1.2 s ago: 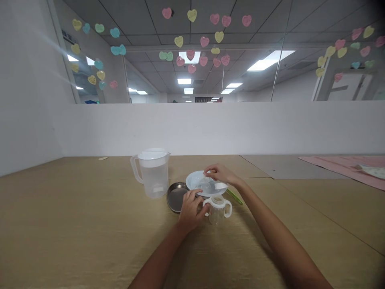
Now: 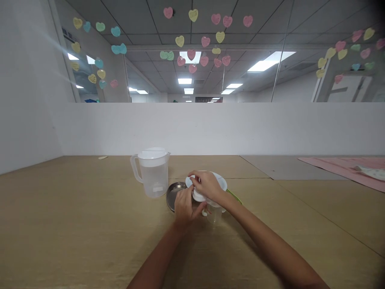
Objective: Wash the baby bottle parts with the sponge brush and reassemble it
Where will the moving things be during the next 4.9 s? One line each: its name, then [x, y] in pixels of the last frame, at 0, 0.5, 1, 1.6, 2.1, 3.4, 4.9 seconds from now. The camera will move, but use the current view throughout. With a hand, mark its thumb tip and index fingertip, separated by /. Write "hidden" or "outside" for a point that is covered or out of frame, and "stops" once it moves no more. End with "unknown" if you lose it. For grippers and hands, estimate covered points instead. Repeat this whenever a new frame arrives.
white bottle collar ring: [199, 194] [189, 191] [190, 197] [188, 195] [185, 195] [200, 199] [204, 191]
clear silicone nipple: hidden [189, 190] [190, 192] [190, 191] [189, 191] [198, 183] hidden
left hand: [204, 202]/[196, 187] [194, 193]/[189, 183] [195, 195]/[191, 188] [194, 196]/[184, 182] [189, 196]/[182, 182] [200, 204]/[193, 189] [170, 184]/[148, 179]
right hand: [192, 178]/[188, 177] [181, 194]/[185, 184] [186, 186]/[191, 195] [188, 184]/[187, 193] [187, 184]/[187, 193] [191, 175]/[189, 182] [204, 191]/[208, 192]

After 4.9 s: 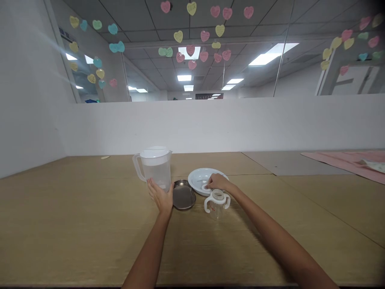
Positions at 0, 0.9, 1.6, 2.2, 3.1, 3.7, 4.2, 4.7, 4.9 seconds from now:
translucent plastic pitcher with white lid: [156, 169] [156, 168] [170, 169] [171, 169] [181, 166] hidden hidden [154, 170] [154, 173]
yellow sponge brush with green handle: hidden hidden hidden hidden hidden hidden hidden [231, 185] [230, 176]
left hand: [172, 182]/[151, 177] [168, 182]/[146, 178] [170, 185]/[160, 173] [170, 185]/[164, 173] [181, 186]/[163, 172] unknown
right hand: [207, 188]/[211, 189] [218, 178]/[220, 184] [231, 180]/[228, 183] [231, 181]/[227, 185] [231, 182]/[228, 186] [231, 182]/[228, 186] [231, 183]/[228, 187] [234, 186]/[234, 189] [234, 189]/[232, 190]

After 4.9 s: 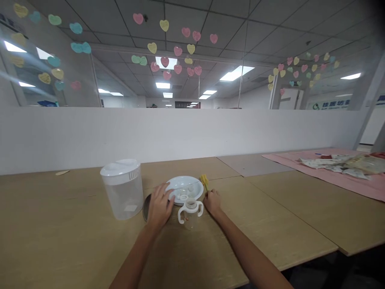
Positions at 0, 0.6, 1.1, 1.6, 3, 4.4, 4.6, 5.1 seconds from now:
yellow sponge brush with green handle: [205, 184] [205, 183] [204, 183] [200, 174] [197, 179] [192, 185] [193, 183] [187, 189]
left hand: [173, 197]/[173, 191] [184, 197]/[186, 194] [184, 198]/[186, 196] [173, 191]/[173, 189] [184, 199]/[188, 198] [173, 190]/[177, 190] [173, 190]/[176, 189] [172, 189]/[172, 188]
right hand: [209, 196]/[208, 197] [208, 196]/[205, 196] [207, 196]/[205, 195] [214, 190]/[211, 181] [211, 185]/[208, 188] [208, 186]/[206, 190] [209, 186]/[206, 189] [204, 187]/[204, 191]

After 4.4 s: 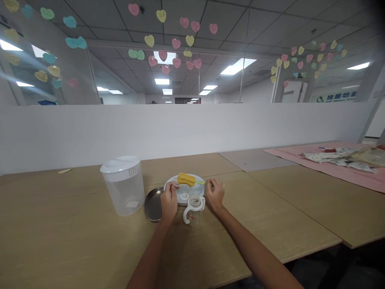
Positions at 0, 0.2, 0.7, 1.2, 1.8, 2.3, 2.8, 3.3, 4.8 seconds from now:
yellow sponge brush with green handle: [192, 181] [193, 179] [188, 185] [187, 189] [195, 182] [189, 188] [188, 186] [190, 180] [191, 184]
clear straw with white weight ball: [175, 184] [174, 184] [172, 180] [161, 176] [158, 188] [155, 212] stops
left hand: [174, 186]/[177, 186] [174, 186]/[177, 185] [172, 185]/[173, 184] [163, 179]/[166, 178] [158, 190]/[158, 187] [174, 189]/[173, 189] [178, 192]/[177, 193] [178, 190]/[173, 184] [180, 190]/[177, 180]

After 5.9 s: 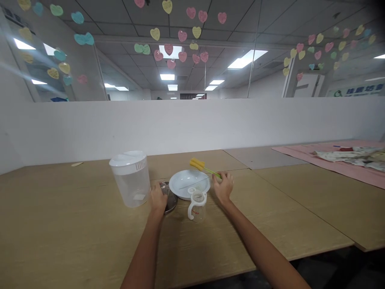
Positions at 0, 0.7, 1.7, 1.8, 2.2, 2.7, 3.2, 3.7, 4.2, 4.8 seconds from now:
yellow sponge brush with green handle: [203, 168] [206, 179] [196, 182] [195, 183] [201, 175] [198, 185] [197, 186] [199, 179] [198, 179] [195, 181]
left hand: [162, 194]/[162, 184] [186, 188]/[188, 189] [190, 190]/[190, 194] [190, 189]/[191, 192] [189, 190]/[190, 192] [190, 190]/[189, 193] [189, 190]/[186, 192] [190, 189]/[186, 193] [190, 189]/[186, 193] [190, 187]/[186, 190]
right hand: [215, 174]/[216, 174] [222, 177]/[221, 178] [211, 180]/[210, 183] [210, 181]/[209, 183] [219, 176]/[216, 177] [213, 180]/[212, 183] [212, 181]/[211, 183] [213, 180]/[212, 180] [212, 180]/[209, 180] [210, 180]/[207, 181]

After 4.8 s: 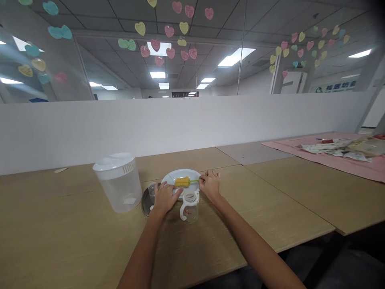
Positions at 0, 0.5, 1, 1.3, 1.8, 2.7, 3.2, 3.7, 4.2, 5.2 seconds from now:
yellow sponge brush with green handle: [187, 181] [191, 179] [192, 176] [191, 171] [187, 178] [185, 180] [188, 175] [194, 169] [192, 170] [189, 182]
clear silicone nipple: hidden hidden hidden [169, 183] [169, 181] [165, 179] [170, 177] hidden hidden [152, 198]
left hand: [182, 188]/[178, 191] [179, 189]/[179, 189] [173, 186]/[176, 185] [170, 185]/[170, 179] [168, 182]/[167, 176] [162, 182]/[160, 177] [167, 182]/[168, 177] [150, 194]/[152, 191] [157, 193]/[158, 190] [178, 191]/[179, 193]
right hand: [203, 179]/[200, 180] [206, 178]/[204, 179] [206, 178]/[204, 177] [206, 175]/[204, 174] [206, 179]/[203, 177] [199, 180]/[202, 178] [201, 176]/[205, 176] [206, 173]/[208, 174] [205, 174]/[208, 174] [203, 180]/[202, 180]

